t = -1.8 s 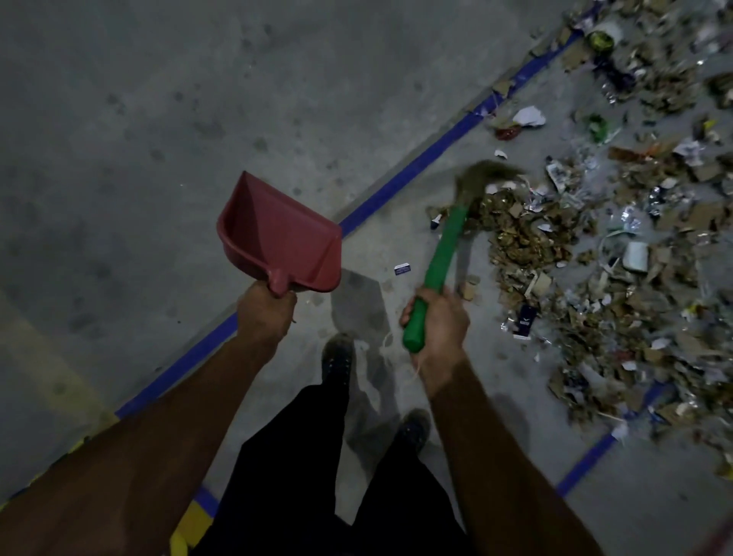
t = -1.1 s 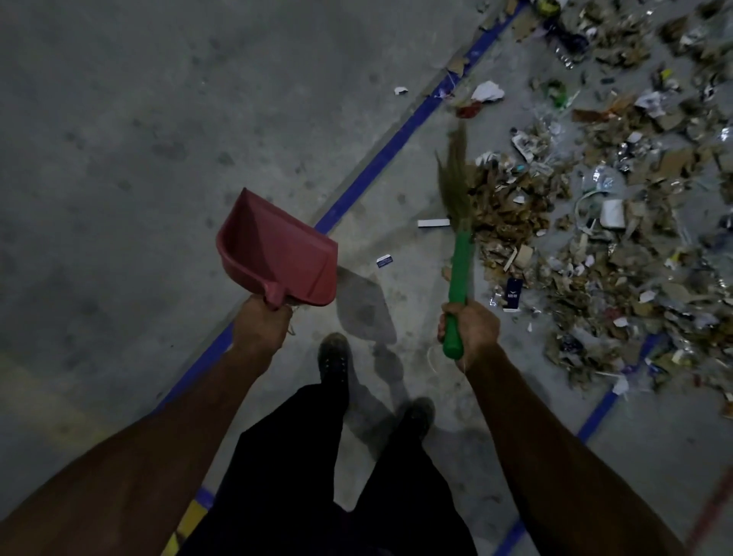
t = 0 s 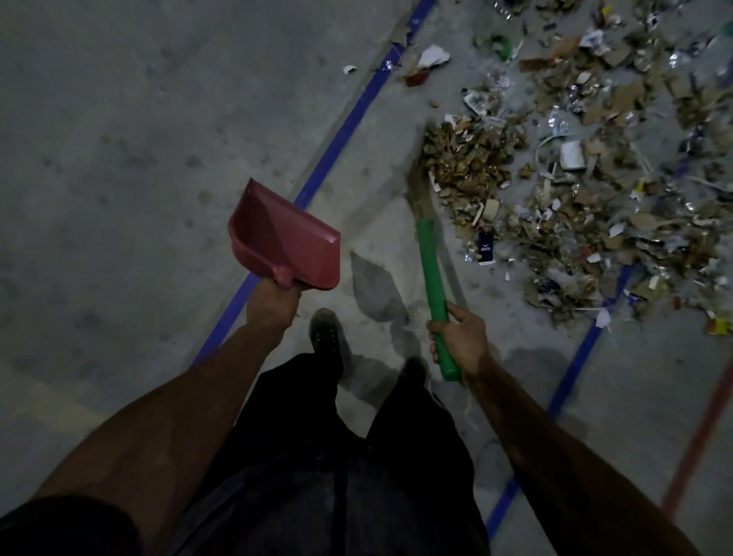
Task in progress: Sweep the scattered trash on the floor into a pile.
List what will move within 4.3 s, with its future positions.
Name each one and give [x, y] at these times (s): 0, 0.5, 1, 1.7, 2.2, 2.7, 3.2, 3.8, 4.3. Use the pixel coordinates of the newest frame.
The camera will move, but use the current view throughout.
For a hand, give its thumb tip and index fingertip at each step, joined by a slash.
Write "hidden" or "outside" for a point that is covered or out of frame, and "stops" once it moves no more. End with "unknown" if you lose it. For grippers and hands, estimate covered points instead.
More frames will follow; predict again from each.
red plastic dustpan: [285, 238] [385, 230] [499, 188] [512, 201] [515, 218] [507, 261] [428, 319] [417, 321] [439, 316]
grass broom with green handle: [429, 254] [507, 211] [631, 177] [690, 193] [694, 205] [649, 252] [489, 317] [539, 301] [559, 304]
cardboard, paper and plastic scraps: [584, 178] [646, 172] [702, 157] outside outside [695, 211] [695, 211] [678, 222] [673, 224]
left hand: [298, 286]/[296, 294] [401, 268]/[390, 274] [501, 228]/[499, 232] [512, 243]/[510, 248] [517, 261]/[516, 270] [527, 305]/[497, 309] [457, 363]/[435, 364] [443, 364]/[423, 368] [463, 360]/[440, 358]
right hand: [429, 329]/[444, 304] [512, 284]/[510, 275] [616, 220]/[623, 218] [647, 233]/[651, 226] [660, 255]/[665, 253] [619, 315]/[618, 300] [508, 406]/[511, 370] [531, 372]/[529, 354] [553, 367]/[559, 358]

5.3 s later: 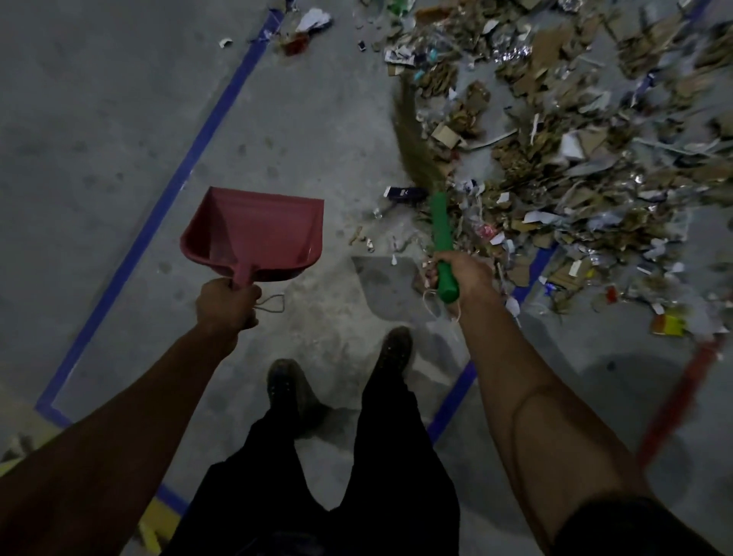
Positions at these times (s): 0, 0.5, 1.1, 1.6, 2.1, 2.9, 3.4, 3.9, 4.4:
red plastic dustpan: [254, 234] [297, 231] [288, 263] [225, 328] [175, 392] [258, 403] [367, 370] [379, 356] [371, 383]
grass broom with green handle: [438, 195] [540, 186] [434, 251] [405, 305] [311, 396] [391, 388] [542, 303] [598, 295] [661, 321]
cardboard, paper and plastic scraps: [561, 155] [582, 153] [594, 161] [569, 191] [564, 226] [564, 226] [656, 230] [649, 215] [673, 216]
left hand: [255, 291]/[253, 296] [296, 289]/[295, 293] [289, 325]/[289, 326] [231, 389]/[230, 389] [180, 456]/[181, 443] [262, 463]/[261, 461] [376, 432]/[373, 426] [390, 421]/[388, 415] [379, 444]/[379, 448]
right hand: [433, 262]/[433, 262] [521, 229]/[525, 233] [431, 333]/[433, 316] [388, 387]/[403, 360] [323, 482]/[329, 469] [406, 473]/[406, 460] [555, 372]/[555, 364] [600, 338]/[604, 342] [646, 360]/[648, 355]

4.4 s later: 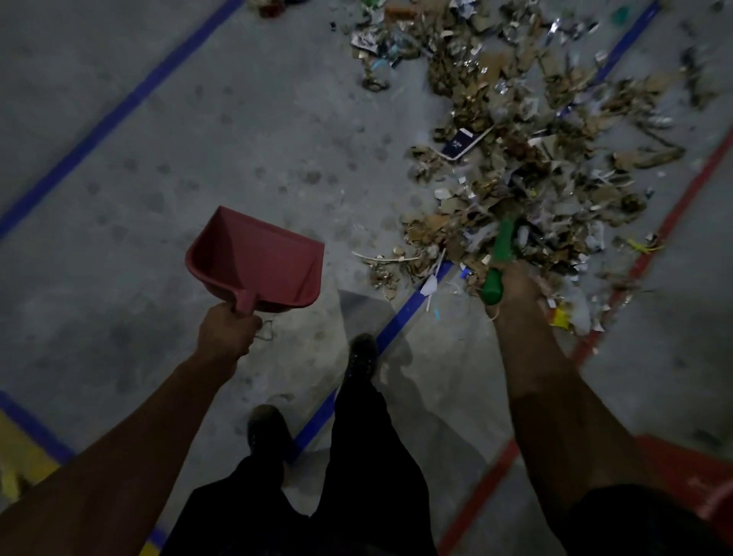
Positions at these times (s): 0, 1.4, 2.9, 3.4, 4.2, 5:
red plastic dustpan: [257, 261] outside outside outside outside outside
grass broom with green handle: [504, 235] [182, 74] outside outside outside outside
cardboard, paper and plastic scraps: [527, 161] [518, 139] [518, 139] outside outside outside
left hand: [256, 321]/[253, 321] outside outside outside outside outside
right hand: [490, 268]/[494, 268] [161, 146]/[152, 144] outside outside outside outside

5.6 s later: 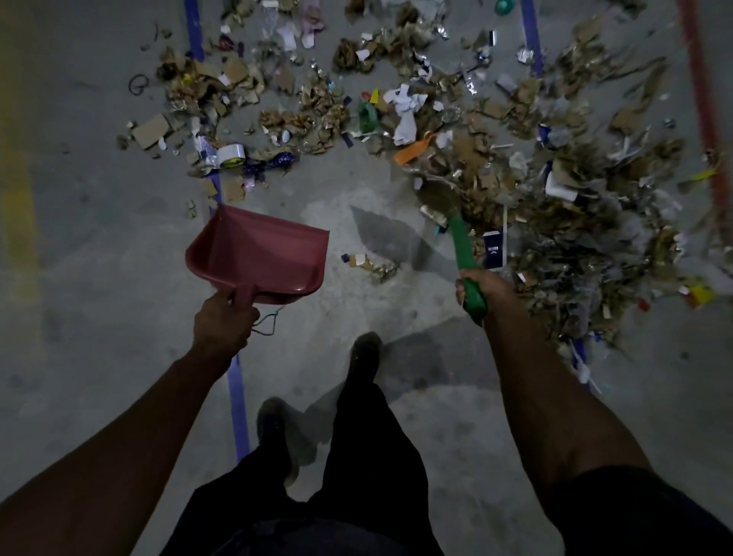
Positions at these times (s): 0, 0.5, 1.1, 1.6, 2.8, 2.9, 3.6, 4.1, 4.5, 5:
red plastic dustpan: [258, 256] [270, 271] [232, 352] [168, 448] [160, 434] [163, 424] [84, 413] outside outside outside
grass broom with green handle: [458, 235] [493, 240] [458, 324] [327, 416] [316, 366] [339, 347] [292, 354] [139, 198] outside outside
cardboard, paper and plastic scraps: [521, 178] [544, 186] [520, 249] [514, 147] stops
left hand: [254, 309]/[251, 298] [268, 316]/[262, 316] [228, 414]/[227, 396] [171, 506]/[172, 479] [163, 491]/[163, 475] [164, 484]/[164, 465] [94, 465]/[95, 452] outside outside outside
right hand: [461, 277]/[462, 279] [462, 292]/[466, 289] [437, 369]/[440, 366] [311, 499]/[321, 476] [320, 439]/[325, 428] [341, 411]/[349, 406] [288, 407]/[287, 411] [161, 285]/[152, 274] [33, 142]/[47, 125] outside

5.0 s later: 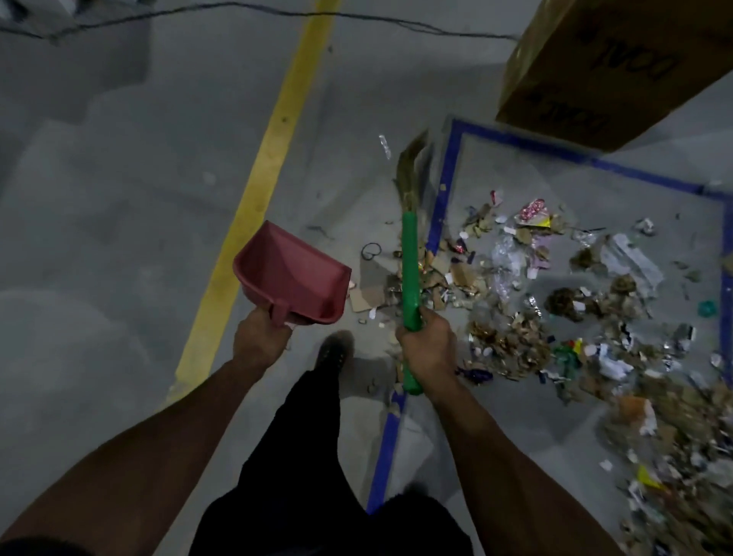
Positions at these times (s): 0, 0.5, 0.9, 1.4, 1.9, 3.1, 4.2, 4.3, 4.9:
red plastic dustpan: [292, 275] [296, 210] [323, 211] [363, 212] [410, 231] [617, 336] [599, 340] [588, 339] [441, 354]
grass broom with green handle: [410, 252] [362, 177] [435, 218] [468, 256] [532, 286] [704, 395] [701, 415] [707, 427] [523, 387]
cardboard, paper and plastic scraps: [613, 373] [613, 373] [430, 194] [509, 228] [546, 253] outside outside outside outside
left hand: [290, 328]/[283, 314] [285, 251]/[283, 239] [309, 247]/[308, 235] [346, 248]/[345, 235] [390, 264]/[392, 255] [591, 363]/[592, 355] [576, 372]/[573, 367] [564, 372]/[561, 368] [423, 403]/[419, 393]
right hand: [399, 328]/[408, 314] [352, 227]/[357, 224] [408, 262]/[414, 262] [428, 292]/[444, 287] [497, 322]/[504, 324] [663, 420]/[662, 420] [651, 444]/[662, 444] [660, 451]/[674, 450] [492, 486]/[506, 455]

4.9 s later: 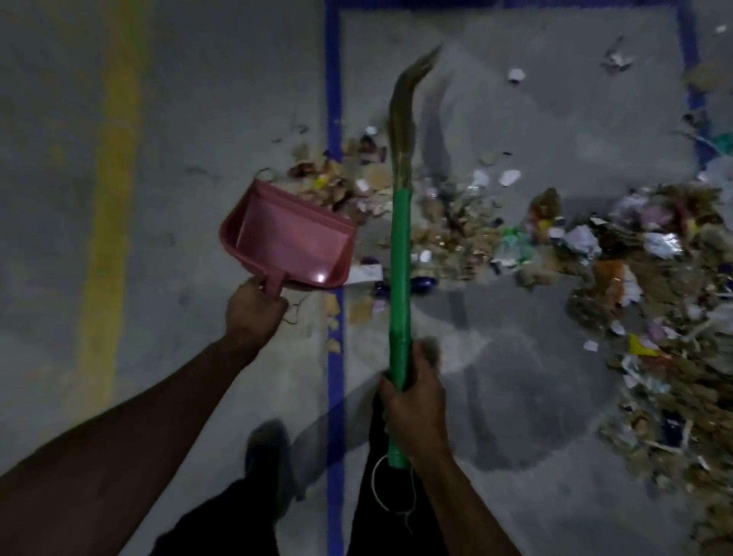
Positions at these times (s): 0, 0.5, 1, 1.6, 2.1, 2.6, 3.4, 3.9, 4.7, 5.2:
red plastic dustpan: [290, 236] [9, 406] outside outside outside [3, 381] [180, 307] [224, 309] [257, 318] [177, 378]
grass broom with green handle: [401, 246] [57, 393] [109, 377] [68, 390] [182, 312] [148, 320] [447, 217] [418, 254] [559, 248] [324, 371]
cardboard, paper and plastic scraps: [613, 281] [613, 281] [613, 281] [613, 281] [444, 293] [445, 316] [612, 286] [729, 311] outside outside
left hand: [279, 304]/[276, 294] [20, 467]/[20, 458] outside outside outside [19, 463]/[21, 443] [192, 393]/[188, 385] [244, 396]/[235, 391] [269, 402]/[262, 394] [197, 478]/[197, 460]
right hand: [381, 381]/[399, 340] [135, 542]/[143, 473] [130, 501]/[159, 457] [74, 523]/[126, 456] [199, 391]/[207, 384] [155, 431]/[193, 386] [437, 293]/[441, 294] [405, 356]/[420, 323] [518, 315]/[523, 306] [370, 518]/[363, 462]

